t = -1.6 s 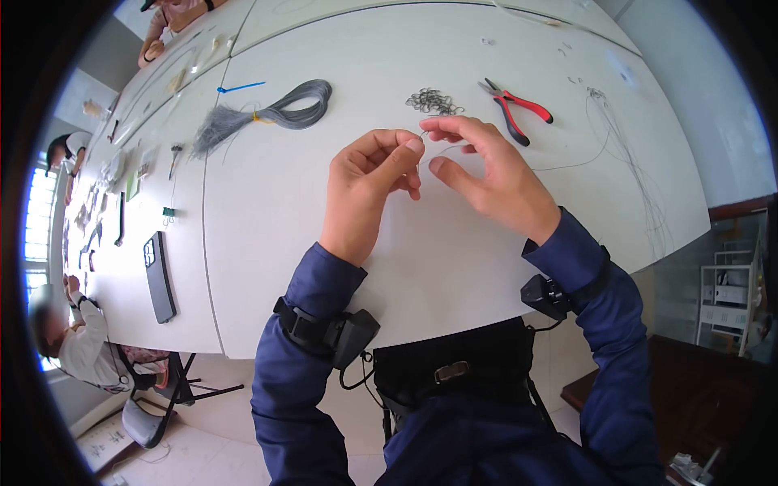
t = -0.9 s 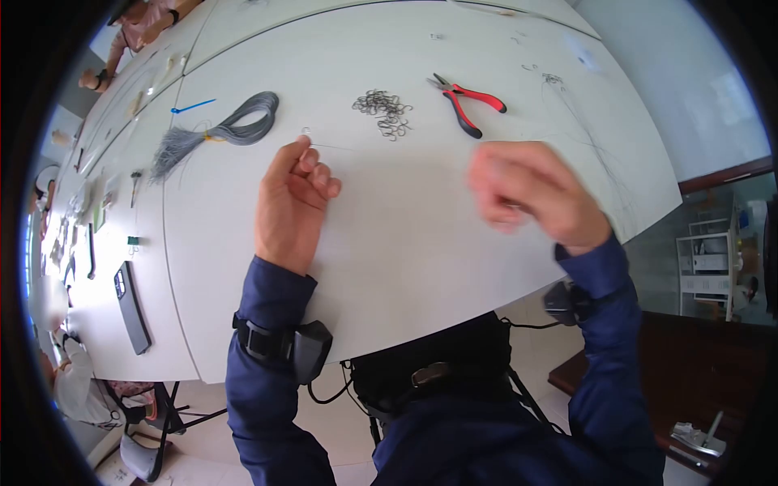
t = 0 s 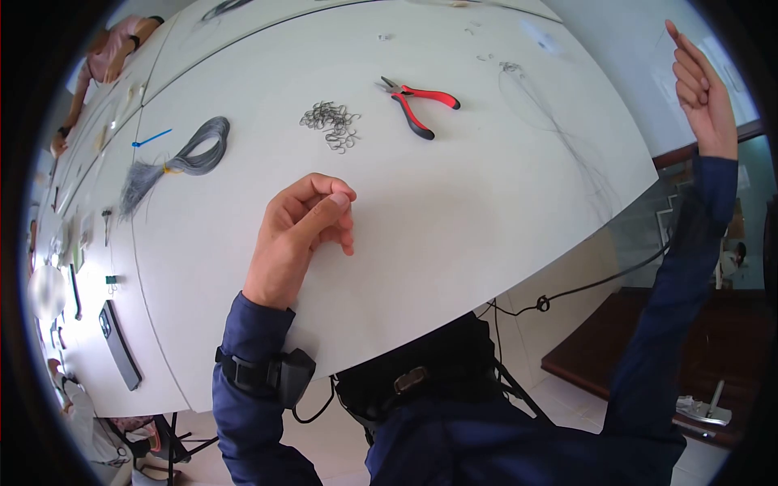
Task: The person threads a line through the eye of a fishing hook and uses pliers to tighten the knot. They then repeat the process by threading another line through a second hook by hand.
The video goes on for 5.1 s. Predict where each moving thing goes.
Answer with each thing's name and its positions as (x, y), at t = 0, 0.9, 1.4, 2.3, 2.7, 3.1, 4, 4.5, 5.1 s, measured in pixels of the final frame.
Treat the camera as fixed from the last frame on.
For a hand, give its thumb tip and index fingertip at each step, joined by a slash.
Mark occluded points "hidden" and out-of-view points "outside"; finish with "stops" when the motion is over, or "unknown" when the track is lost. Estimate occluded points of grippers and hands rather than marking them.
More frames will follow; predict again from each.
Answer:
thin gray line with tied hook: (511, 164) (567, 145) hidden hidden hidden hidden hidden hidden hidden
thin gray fishing line strand: hidden hidden hidden (224, 112) (331, 44) (287, 133) (330, 136) (479, 126) (487, 130)
left hand: (339, 194)/(348, 199) (338, 192)/(345, 200) (177, 182)/(180, 171) (187, 175)/(180, 152) (189, 175)/(177, 148) (239, 156)/(258, 167) (234, 147)/(244, 148) (317, 139)/(322, 142) (297, 128)/(295, 124)
right hand: (685, 44)/(664, 23) (603, 132)/(609, 115) (287, 147)/(303, 147) (233, 99)/(237, 108) outside (311, 116)/(318, 118) (419, 124)/(429, 119) (340, 126)/(342, 130) (372, 120)/(377, 120)

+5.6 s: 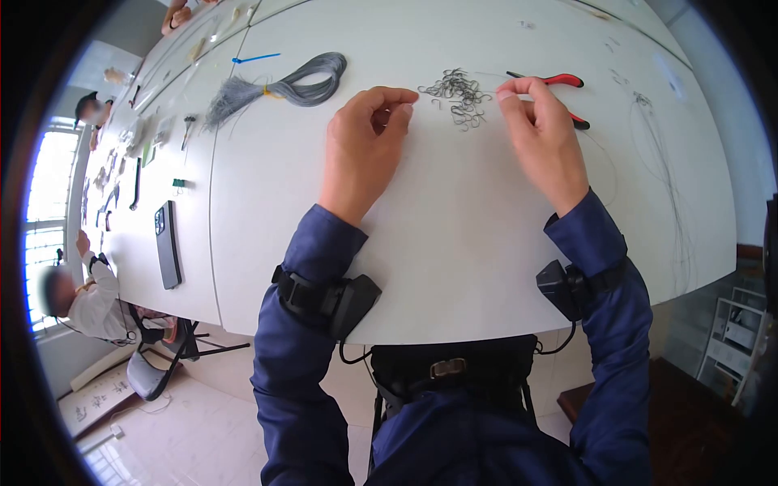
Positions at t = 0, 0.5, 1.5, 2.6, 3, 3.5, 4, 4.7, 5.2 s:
thin gray fishing line strand: (610, 164) (604, 163) (593, 155) (589, 157) (588, 165) (585, 168) (584, 165) (471, 174) (478, 167)
small metal fishing hook: hidden (408, 118) (443, 127) (434, 115) (448, 131) (452, 134) (446, 126) (389, 155) (394, 119)
left hand: (405, 107)/(408, 102) (409, 113)/(414, 100) (432, 124)/(442, 127) (431, 117)/(437, 132) (444, 133)/(439, 139) (448, 137)/(446, 145) (438, 129)/(439, 140) (380, 157)/(382, 167) (387, 126)/(396, 132)
right hand: (502, 94)/(503, 101) (480, 96)/(477, 105) (449, 127)/(450, 133) (459, 129)/(458, 120) (456, 130)/(457, 121) (458, 127)/(459, 125) (457, 131)/(457, 128) (579, 66)/(559, 55) (546, 96)/(526, 92)

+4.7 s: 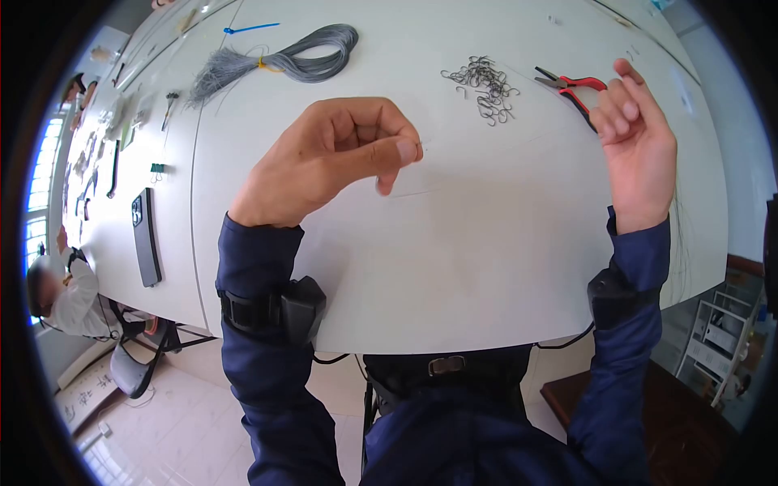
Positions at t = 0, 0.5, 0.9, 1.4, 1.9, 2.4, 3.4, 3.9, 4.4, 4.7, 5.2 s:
thin gray fishing line strand: (511, 180) (521, 173) (528, 155) (528, 174) (457, 116) (480, 201) (513, 203) (512, 202) (511, 209) stops
small metal fishing hook: (421, 148) (433, 106) (500, 190) (426, 93) (351, 42) (465, 132) (471, 147) (473, 148) (477, 156) (468, 147) (463, 142)
left hand: (411, 150)/(409, 161) (425, 114)/(431, 122) (483, 186)/(485, 189) (410, 93)/(420, 102) (339, 56)/(360, 54) (456, 139)/(452, 136) (457, 153)/(457, 146) (458, 154)/(456, 147) (462, 160)/(460, 152) (455, 153)/(453, 146) (451, 147)/(446, 141)
right hand: (628, 81)/(606, 64) (594, 106)/(572, 97) (578, 140)/(555, 119) (581, 120)/(565, 115) (434, 224)/(416, 205) (486, 137)/(474, 117) (503, 136)/(492, 134) (506, 125)/(499, 111) (489, 147)/(489, 145) (503, 128)/(501, 127) (496, 138)/(498, 143)

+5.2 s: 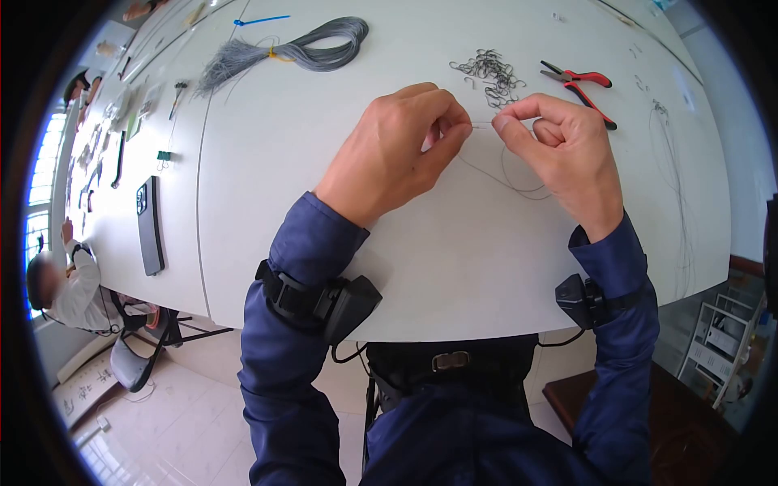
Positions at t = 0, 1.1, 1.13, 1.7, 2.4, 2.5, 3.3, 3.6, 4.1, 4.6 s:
thin gray fishing line strand: (515, 191) (513, 193) (513, 192) (512, 193) (510, 194) (510, 194) (510, 193) (509, 194) (509, 192) (502, 179)
small metal fishing hook: (473, 128) (474, 128) (474, 128) (477, 131) (480, 135) (481, 134) (476, 129) (480, 130) (483, 122) (473, 110)
right hand: (504, 123)/(507, 129) (493, 120)/(492, 123) (493, 120)/(491, 124) (491, 131)/(494, 132) (490, 131)/(489, 137) (489, 131)/(489, 138) (492, 129)/(492, 134) (491, 128)/(491, 133) (497, 116)/(488, 122) (493, 131)/(494, 120)

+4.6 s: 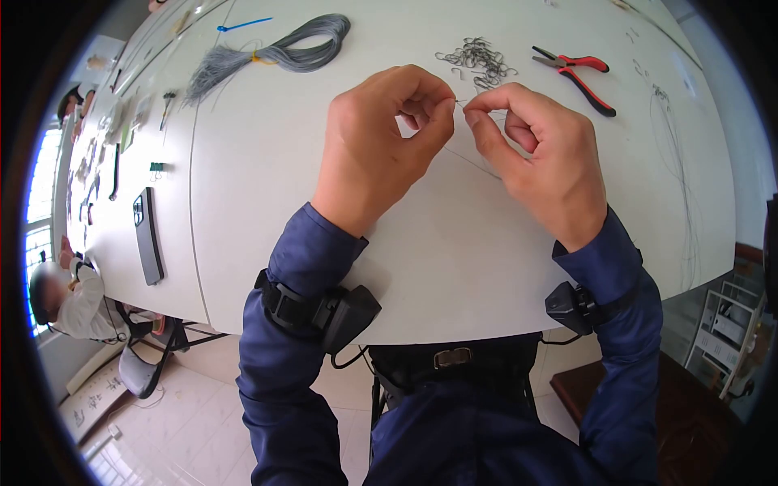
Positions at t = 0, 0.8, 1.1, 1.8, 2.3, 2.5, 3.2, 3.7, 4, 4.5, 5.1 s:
thin gray fishing line strand: (492, 174) (507, 184) (500, 181) (478, 172) (502, 184) (504, 183) (501, 183) (495, 176) (497, 179) (502, 182) (496, 186)
small metal fishing hook: (458, 102) (487, 120) (482, 106) (463, 96) (487, 117) (489, 116) (480, 110) (472, 97) (476, 103) (482, 108) (472, 94)
left hand: (447, 108)/(444, 100) (471, 126)/(466, 117) (472, 114)/(468, 108) (447, 97)/(445, 93) (464, 119)/(462, 114) (467, 118)/(464, 112) (460, 111)/(456, 108) (455, 103)/(452, 96) (458, 107)/(453, 103) (465, 112)/(459, 102) (458, 100)/(449, 90)
right hand: (481, 123)/(482, 112) (494, 105)/(485, 111) (494, 104)/(489, 111) (482, 116)/(487, 106) (488, 97)/(488, 95) (487, 96)/(485, 100) (490, 102)/(492, 96) (481, 117)/(482, 114) (488, 108)/(491, 99) (483, 105)/(475, 111) (483, 98)/(475, 101)

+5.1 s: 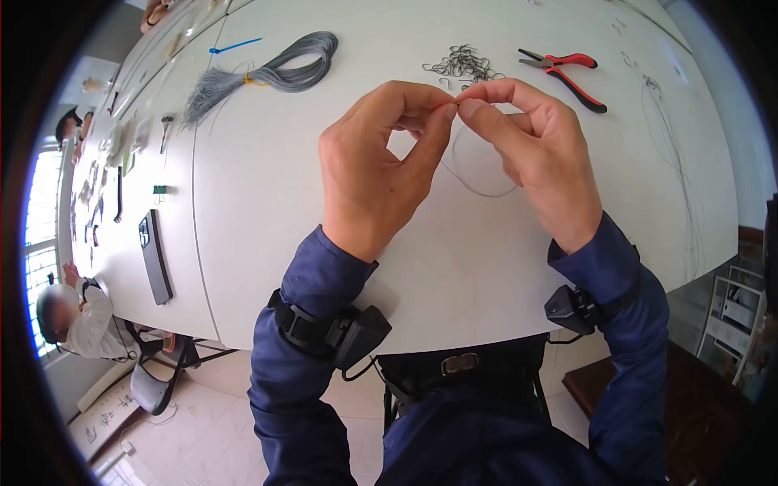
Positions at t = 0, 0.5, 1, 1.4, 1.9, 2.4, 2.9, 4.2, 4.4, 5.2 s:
small metal fishing hook: (457, 104) (463, 105) (450, 103) (470, 121) (469, 120) (457, 103) (472, 126) (456, 106) stops
left hand: (443, 112)/(435, 102) (452, 117)/(443, 105) (438, 115)/(432, 112) (451, 125)/(449, 119) (461, 126)/(457, 120) (449, 113)/(443, 109) (456, 130)/(454, 124) (447, 114)/(441, 111) stops
right hand: (467, 108)/(461, 111) (475, 105)/(468, 110) (462, 125)/(464, 116) (476, 107)/(476, 107) (470, 106)/(466, 103) (466, 125)/(468, 120) (476, 109)/(476, 105) (468, 129)/(471, 124) (468, 126)/(472, 115) (471, 131)/(474, 123)

